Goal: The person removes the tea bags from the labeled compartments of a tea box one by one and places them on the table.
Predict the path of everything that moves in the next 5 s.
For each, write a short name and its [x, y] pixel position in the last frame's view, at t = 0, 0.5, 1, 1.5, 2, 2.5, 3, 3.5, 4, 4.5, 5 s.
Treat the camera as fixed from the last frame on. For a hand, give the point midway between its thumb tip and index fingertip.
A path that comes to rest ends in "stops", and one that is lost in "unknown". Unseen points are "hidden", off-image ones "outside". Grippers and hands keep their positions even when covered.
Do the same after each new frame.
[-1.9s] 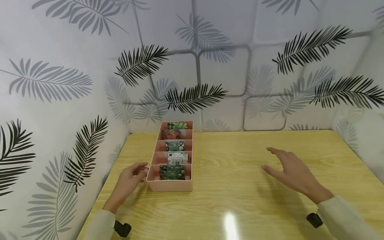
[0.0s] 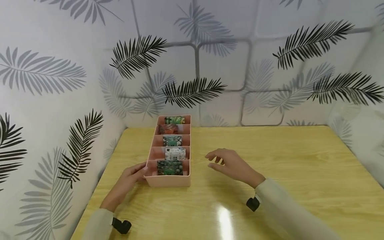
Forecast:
dark tea bag with green label: [170, 168] [170, 168] [169, 169] [169, 169] [171, 168] [179, 157] [190, 150] [202, 144] [206, 142] stops
right hand: [207, 159] [184, 162] [176, 167] [177, 167] [180, 159] [189, 146] [200, 139] [211, 134] [214, 133] stops

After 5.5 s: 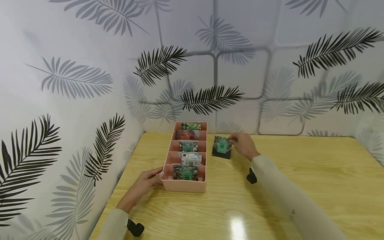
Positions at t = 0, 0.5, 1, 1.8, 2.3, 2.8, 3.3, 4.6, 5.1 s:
right hand: [226, 139] [229, 138] [229, 139] [231, 134] [229, 135] [221, 143] [206, 155] [196, 170] [197, 170]

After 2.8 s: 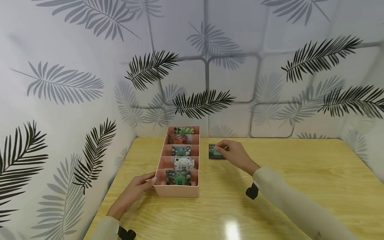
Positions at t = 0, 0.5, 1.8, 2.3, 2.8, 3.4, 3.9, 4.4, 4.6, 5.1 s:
dark tea bag with green label: [178, 178] [178, 178] [178, 178] [179, 178] [179, 178] [182, 177] [184, 170] [190, 166] [192, 165] [200, 159]
right hand: [214, 146] [199, 159] [189, 174] [190, 174] [187, 175] [189, 168] [192, 160] [198, 155] [200, 154] [208, 151]

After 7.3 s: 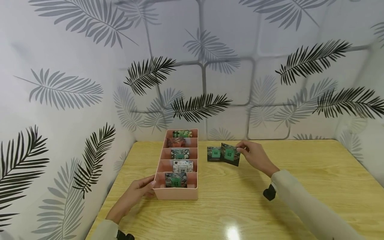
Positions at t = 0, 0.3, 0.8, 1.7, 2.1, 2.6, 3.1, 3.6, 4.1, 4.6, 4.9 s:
right hand: [234, 146] [237, 146] [241, 146] [240, 144] [239, 144] [240, 144] [242, 143] [235, 143] [223, 145] [211, 149] [202, 153]

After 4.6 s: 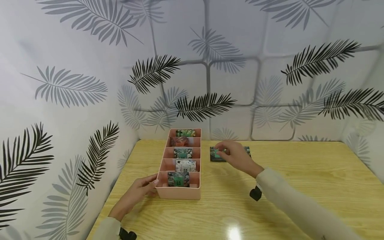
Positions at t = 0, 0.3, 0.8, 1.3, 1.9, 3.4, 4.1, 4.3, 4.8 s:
right hand: [214, 149] [205, 153] [192, 163] [186, 171] [186, 175] [182, 172] [180, 178] [181, 176] [189, 163]

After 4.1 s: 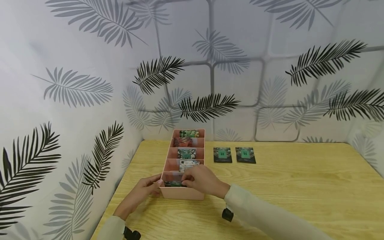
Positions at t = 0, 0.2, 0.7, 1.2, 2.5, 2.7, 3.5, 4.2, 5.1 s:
dark tea bag with green label: [176, 184] [177, 183] [184, 173] [197, 166] [241, 159] [246, 158] [262, 156] [269, 157] [267, 156]
right hand: [184, 178] [184, 176] [193, 163] [205, 155] [246, 148] [252, 147] [265, 144] [270, 145] [268, 144]

